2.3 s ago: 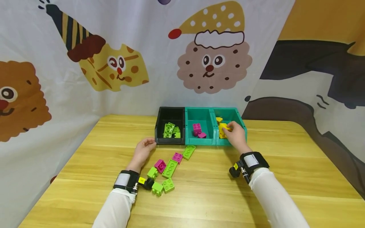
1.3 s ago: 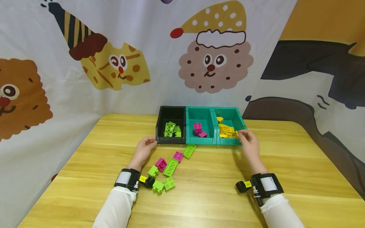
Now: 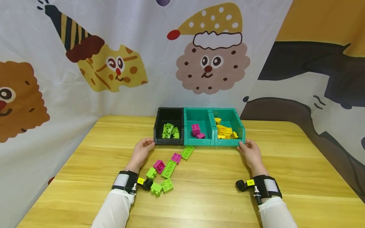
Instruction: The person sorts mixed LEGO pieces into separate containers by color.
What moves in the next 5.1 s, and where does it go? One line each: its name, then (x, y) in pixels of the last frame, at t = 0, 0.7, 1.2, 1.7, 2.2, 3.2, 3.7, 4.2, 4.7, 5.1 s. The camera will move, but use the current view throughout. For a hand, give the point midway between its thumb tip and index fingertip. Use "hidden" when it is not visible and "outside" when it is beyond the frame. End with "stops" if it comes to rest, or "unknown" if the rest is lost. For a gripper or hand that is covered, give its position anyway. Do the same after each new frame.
lime green square brick: (151, 174) (151, 174) (151, 174) (153, 173) (151, 174) (171, 128) (166, 123) (162, 123) stops
left hand: (155, 142) (152, 138) (159, 162) (157, 179) (152, 176) (175, 129) (175, 132) (174, 137) (166, 165) (167, 189)

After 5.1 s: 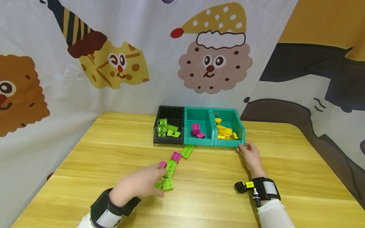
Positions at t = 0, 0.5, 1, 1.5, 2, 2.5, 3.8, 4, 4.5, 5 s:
lime green square brick: (159, 186) (159, 189) (160, 186) (164, 152) (165, 130) stops
left hand: (167, 187) (163, 193) (162, 188) (168, 154) (167, 130) (169, 130) (170, 164) (167, 171) (166, 171) (163, 167)

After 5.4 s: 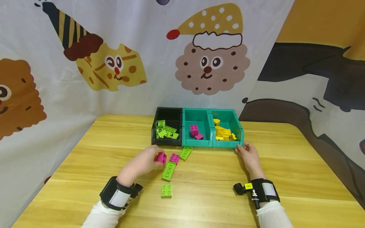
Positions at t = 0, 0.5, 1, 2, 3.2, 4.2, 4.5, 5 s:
tall magenta square brick: (161, 158) (174, 142) (190, 131) (189, 136) stops
lime green four-stud brick: (166, 191) (166, 191) (166, 191) (166, 191) (168, 190) (171, 187) (173, 167) (177, 130)
left hand: (165, 163) (178, 144) (193, 133) (187, 138) (174, 197) (174, 192) (179, 170) (181, 131)

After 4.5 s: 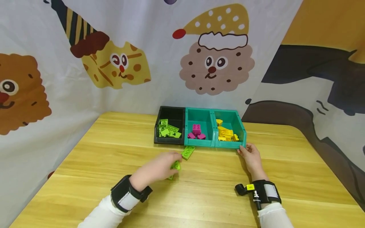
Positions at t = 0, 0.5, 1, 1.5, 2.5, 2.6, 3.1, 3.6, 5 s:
lime green four-stud brick: (176, 166) (180, 129) (174, 127) stops
long lime green plate: (170, 176) (170, 176) (170, 176) (170, 176) (170, 176) (170, 176) (170, 176) (173, 167) (166, 157)
left hand: (182, 169) (184, 130) (177, 127) (177, 128) (176, 144) (175, 146) (175, 169) (176, 170) (166, 161)

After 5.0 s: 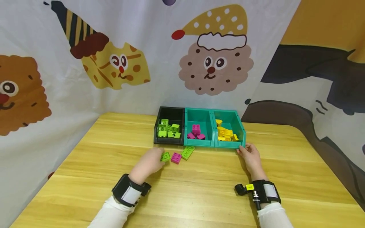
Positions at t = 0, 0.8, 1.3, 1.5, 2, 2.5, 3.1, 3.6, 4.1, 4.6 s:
long lime green plate: (165, 157) (193, 132) (186, 120) (175, 119) (173, 123) stops
left hand: (166, 161) (193, 134) (186, 125) (174, 123) (170, 127) (178, 129) (182, 157) (183, 161) stops

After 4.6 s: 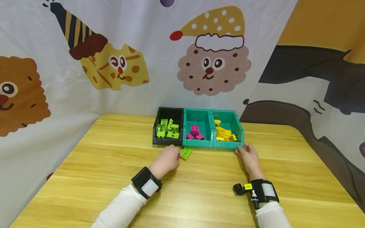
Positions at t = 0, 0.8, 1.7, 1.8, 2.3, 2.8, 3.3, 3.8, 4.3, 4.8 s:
flat magenta square brick: (179, 156) (198, 133) (203, 134) (198, 137) stops
long lime green plate: (186, 153) (186, 153) (186, 153) (186, 153) (189, 154) (191, 156) (191, 159) (189, 154) (171, 124) (171, 120)
left hand: (180, 160) (201, 133) (207, 133) (203, 137) (194, 153) (189, 156) (188, 160) (186, 157) (171, 126) (171, 122)

